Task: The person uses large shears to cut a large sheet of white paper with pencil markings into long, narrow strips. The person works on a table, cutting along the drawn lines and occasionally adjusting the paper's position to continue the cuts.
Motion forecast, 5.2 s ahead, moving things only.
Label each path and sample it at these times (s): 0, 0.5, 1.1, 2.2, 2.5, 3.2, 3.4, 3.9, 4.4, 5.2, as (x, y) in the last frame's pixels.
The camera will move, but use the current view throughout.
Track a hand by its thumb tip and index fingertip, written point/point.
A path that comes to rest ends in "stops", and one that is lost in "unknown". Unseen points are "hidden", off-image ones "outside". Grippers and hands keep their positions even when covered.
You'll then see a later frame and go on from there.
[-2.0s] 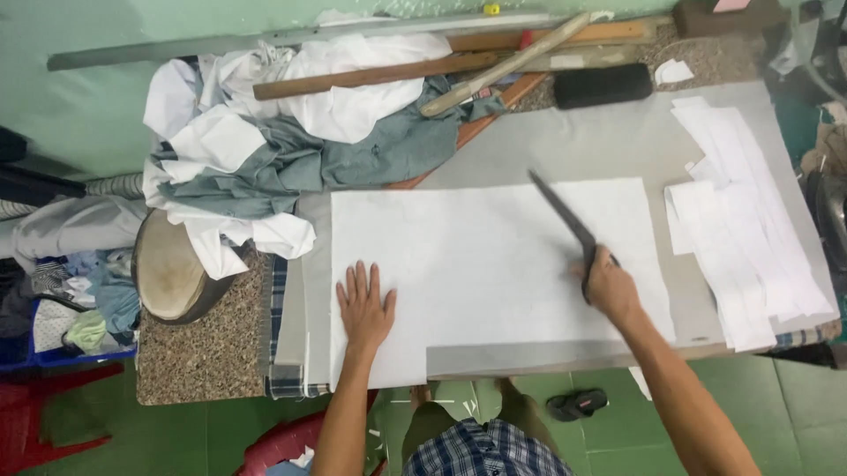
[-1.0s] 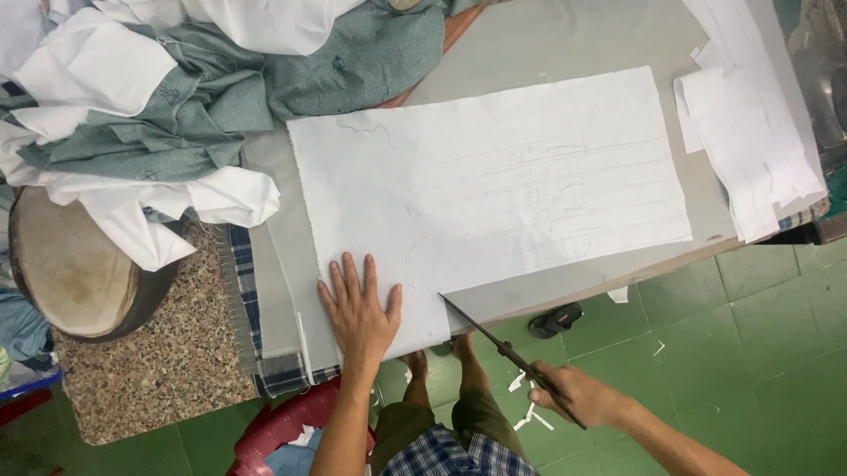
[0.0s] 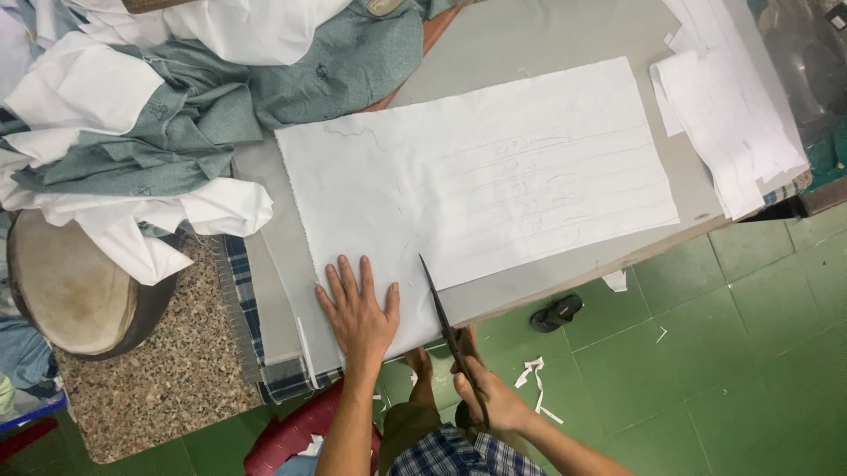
large black shears: (449, 333) (438, 315) (430, 294) (480, 207) (474, 214) (422, 270) (411, 266) (405, 257) (587, 248) (585, 177)
large white sheet with pencil markings: (472, 185) (472, 185) (472, 185) (472, 185) (472, 185) (478, 187) (474, 190) (471, 188) (480, 178) (432, 216)
left hand: (395, 286)/(363, 257) (392, 286)/(362, 257) (392, 286)/(361, 256) (410, 242)/(374, 230) (421, 237)/(373, 230) (392, 246)/(395, 254) (392, 248)/(395, 250) (391, 247)/(395, 250) (400, 237)/(370, 217) (349, 192)/(309, 176)
right hand: (456, 375)/(450, 379) (440, 355)/(432, 356) (429, 333)/(432, 347) (518, 210)/(527, 224) (509, 224)/(528, 229) (431, 308)/(427, 316) (408, 304)/(410, 314) (400, 293)/(405, 308) (594, 274)/(602, 248) (616, 220)/(603, 206)

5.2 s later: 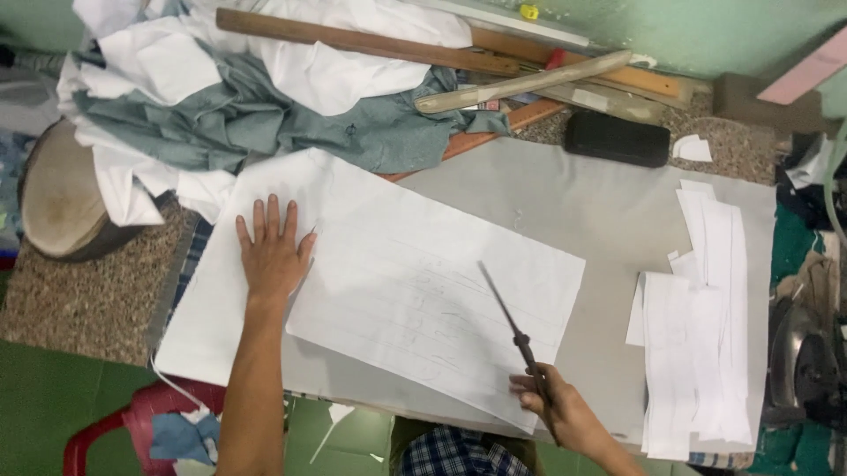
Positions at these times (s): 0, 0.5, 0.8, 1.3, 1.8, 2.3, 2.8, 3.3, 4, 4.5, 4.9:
large black shears: (521, 341) (619, 381) (636, 408) (593, 433) (577, 425) (578, 421) (550, 415) (546, 414) (534, 407) (502, 399) (491, 389)
left hand: (315, 236)/(293, 204) (492, 364)/(449, 344) (531, 398)/(498, 373) (494, 405)/(465, 387) (494, 404)/(465, 387) (493, 404)/(465, 389) (498, 407)/(465, 390) (451, 384)/(423, 367) (450, 386)/(419, 369) stops
right hand: (521, 398)/(524, 377) (659, 433)/(638, 420) (683, 443)/(669, 433) (640, 475)/(621, 466) (616, 468)/(601, 453) (616, 463)/(612, 456) (590, 454)/(579, 445) (580, 455)/(569, 436) (565, 444)/(562, 430) (530, 437)/(532, 435) (519, 425)/(522, 419)

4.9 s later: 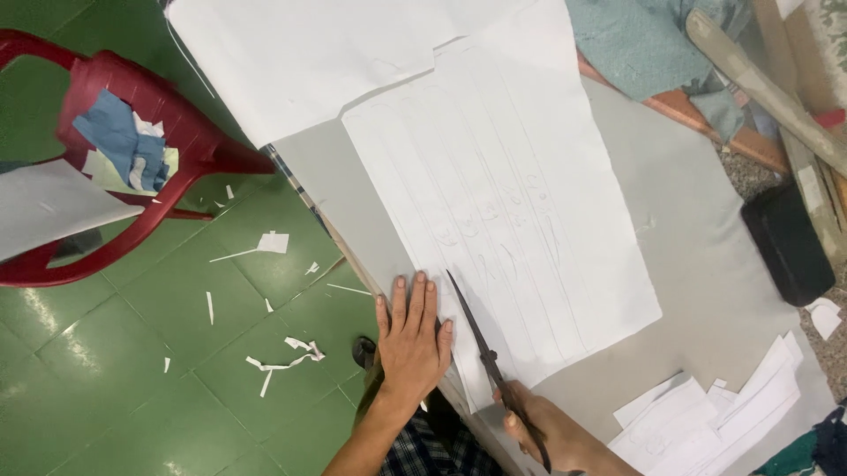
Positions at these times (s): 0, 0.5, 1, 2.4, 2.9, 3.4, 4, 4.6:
large black shears: (488, 357) (480, 338) (478, 326) (449, 269) (447, 258) (433, 235) (421, 210) (416, 200)
left hand: (450, 321)/(432, 281) (415, 249)/(400, 206) (415, 247)/(401, 206) (376, 169)/(363, 128) (376, 167)/(364, 126) (376, 168)/(364, 127) (375, 165)/(355, 124) (377, 166)/(355, 124)
right hand: (504, 415)/(486, 404) (494, 392)/(476, 389) (491, 373)/(478, 381) (459, 313)/(450, 320) (451, 292)/(444, 318) (440, 278)/(442, 290) (428, 250)/(433, 269) (421, 243)/(427, 257)

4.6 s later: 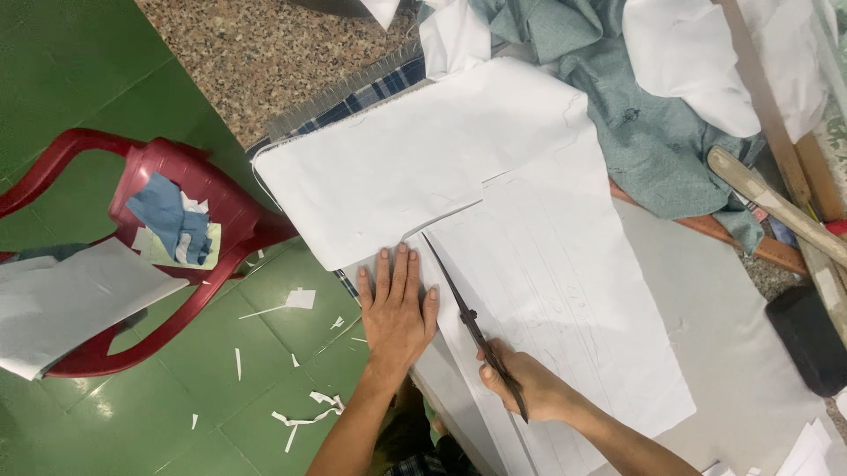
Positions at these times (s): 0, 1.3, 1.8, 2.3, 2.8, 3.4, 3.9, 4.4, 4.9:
large black shears: (468, 316) outside outside outside outside outside outside (562, 463) (553, 441)
left hand: (434, 289)/(413, 250) (538, 462)/(524, 424) (539, 462)/(525, 425) (539, 462)/(525, 425) (541, 463)/(525, 425) (543, 463)/(524, 424) (516, 419)/(496, 381) (503, 376)/(486, 337) (502, 378)/(486, 338)
right hand: (480, 367)/(478, 367) outside outside outside outside outside outside outside outside

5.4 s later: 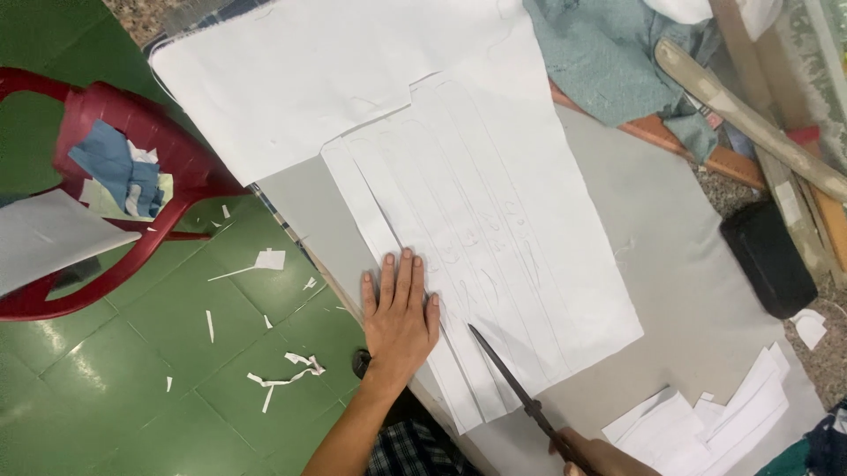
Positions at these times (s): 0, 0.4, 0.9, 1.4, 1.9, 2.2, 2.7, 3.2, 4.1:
large black shears: (533, 407) (494, 375) (478, 346) (479, 344) (462, 313) (461, 308) (460, 297) (445, 272) (424, 233)
left hand: (434, 293)/(418, 254) (428, 277)/(408, 238) (423, 267)/(405, 225) (423, 268)/(404, 226) (420, 267)/(400, 225) (421, 268)/(401, 225) (382, 191)/(361, 146) stops
right hand: (564, 461)/(548, 451) (518, 428)/(496, 412) (492, 405)/(477, 395) (491, 399)/(486, 407) (478, 365)/(470, 364) (474, 358)/(470, 362) (480, 343)/(469, 351) (456, 319)/(452, 327) (436, 276)/(433, 288)

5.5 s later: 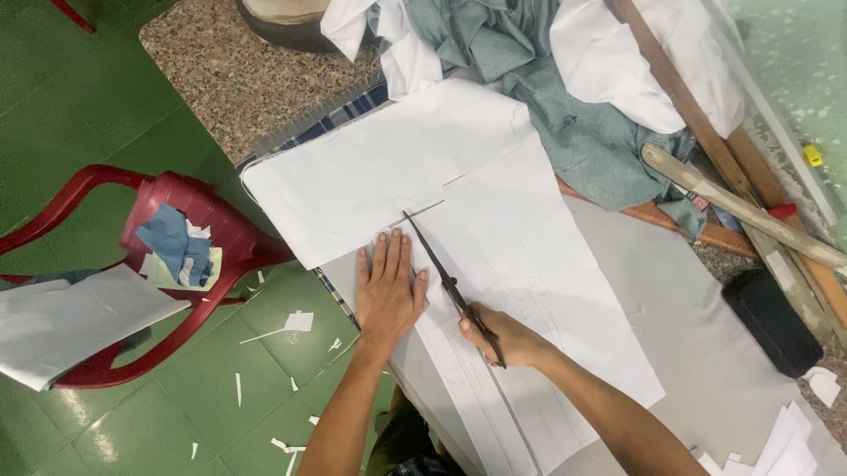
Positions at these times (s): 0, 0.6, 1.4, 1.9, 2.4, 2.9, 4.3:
large black shears: (450, 283) (451, 289) (580, 427) outside outside outside (566, 468)
left hand: (426, 271)/(407, 239) (424, 271)/(405, 237) (462, 340)/(432, 304) (533, 440)/(507, 401) (535, 444)/(517, 406) stops
right hand: (457, 317)/(469, 339) (452, 320)/(465, 340) outside outside outside outside outside

